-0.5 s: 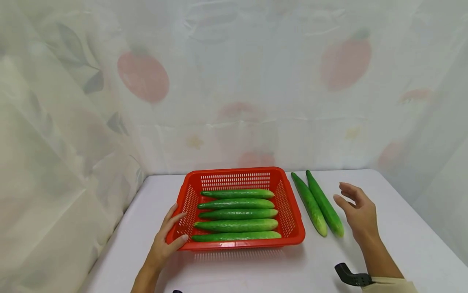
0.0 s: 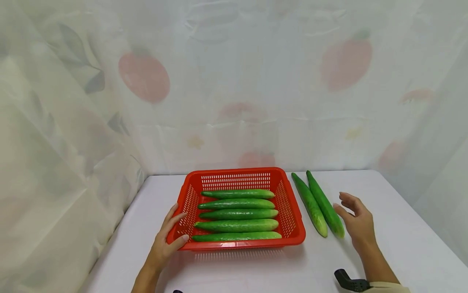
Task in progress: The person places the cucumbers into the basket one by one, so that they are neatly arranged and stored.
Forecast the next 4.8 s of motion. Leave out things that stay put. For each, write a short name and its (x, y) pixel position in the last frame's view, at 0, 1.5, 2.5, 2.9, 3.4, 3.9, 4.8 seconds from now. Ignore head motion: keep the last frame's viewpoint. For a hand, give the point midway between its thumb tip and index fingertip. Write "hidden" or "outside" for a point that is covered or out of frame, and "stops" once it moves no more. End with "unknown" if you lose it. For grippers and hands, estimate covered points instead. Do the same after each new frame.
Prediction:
green cucumber: (325, 204) (325, 202) (336, 191) (329, 183) (309, 174) (285, 173) hidden
right hand: (334, 199) (335, 215) (350, 205) (352, 196) (338, 187) (315, 184) unknown

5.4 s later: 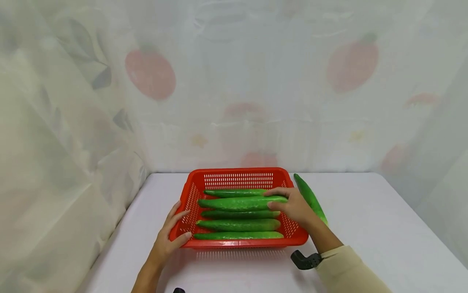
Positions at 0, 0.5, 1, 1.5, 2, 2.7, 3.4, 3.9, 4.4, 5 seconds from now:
green cucumber: (244, 203) (240, 211) stops
right hand: (261, 200) (255, 204) (252, 206) (255, 202) (263, 193) (291, 182) (323, 185) (330, 192) (328, 202) (323, 211)

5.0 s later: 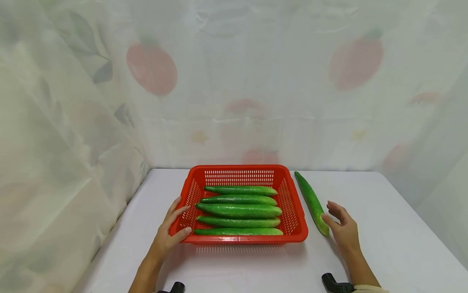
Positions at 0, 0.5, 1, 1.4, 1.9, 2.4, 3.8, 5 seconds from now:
green cucumber: (313, 203) (312, 201) (315, 201) (318, 202) (322, 202) (324, 194) (274, 177) (243, 192)
right hand: (322, 209) (315, 212) (324, 214) (329, 213) (335, 211) (340, 205) (297, 181) (261, 185)

